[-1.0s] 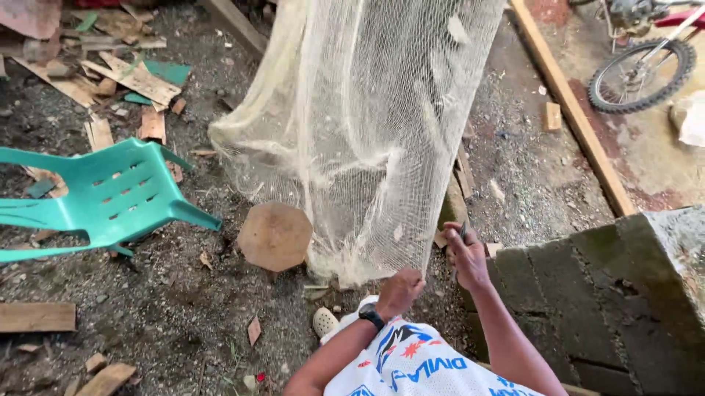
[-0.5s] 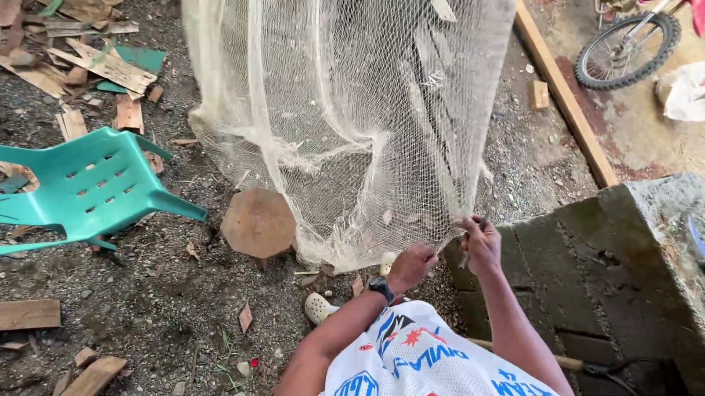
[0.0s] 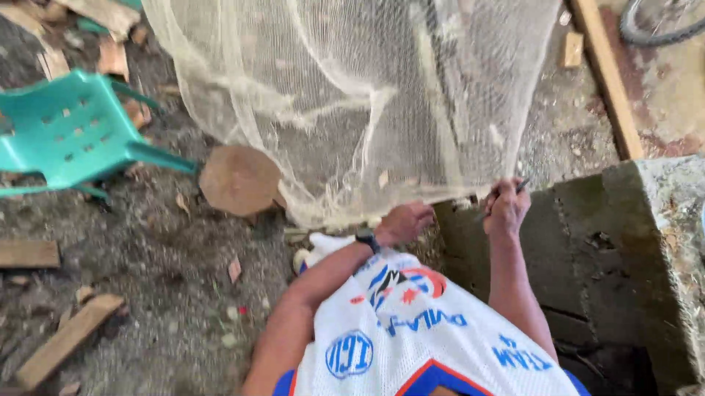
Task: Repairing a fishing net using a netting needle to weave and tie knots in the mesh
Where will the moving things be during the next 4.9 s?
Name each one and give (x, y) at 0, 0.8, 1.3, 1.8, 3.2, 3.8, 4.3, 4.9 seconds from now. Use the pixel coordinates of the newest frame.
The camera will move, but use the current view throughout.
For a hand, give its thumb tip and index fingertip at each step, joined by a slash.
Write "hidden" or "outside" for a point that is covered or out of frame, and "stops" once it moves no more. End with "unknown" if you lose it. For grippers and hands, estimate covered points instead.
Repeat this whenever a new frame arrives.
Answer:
white mesh fishing net: (358, 110) (417, 145) (426, 146) (436, 142) (443, 156) stops
thin dark metal net tool: (509, 195) (569, 186) (591, 191) (600, 186) (591, 180) (576, 176) (579, 168) (575, 164)
left hand: (433, 218)/(435, 215) (306, 173)/(309, 177) (416, 128)/(404, 112) (496, 171)/(492, 145) (510, 177)/(516, 150) (517, 170)/(524, 146) (516, 165)/(528, 141) (528, 163)/(537, 141)
right hand: (507, 178)/(505, 186) (567, 168)/(563, 178) (582, 178)/(581, 188) (588, 172)/(588, 180) (582, 163)/(585, 169) (571, 158)/(571, 164) (568, 155)/(570, 157) (564, 156)/(566, 159)

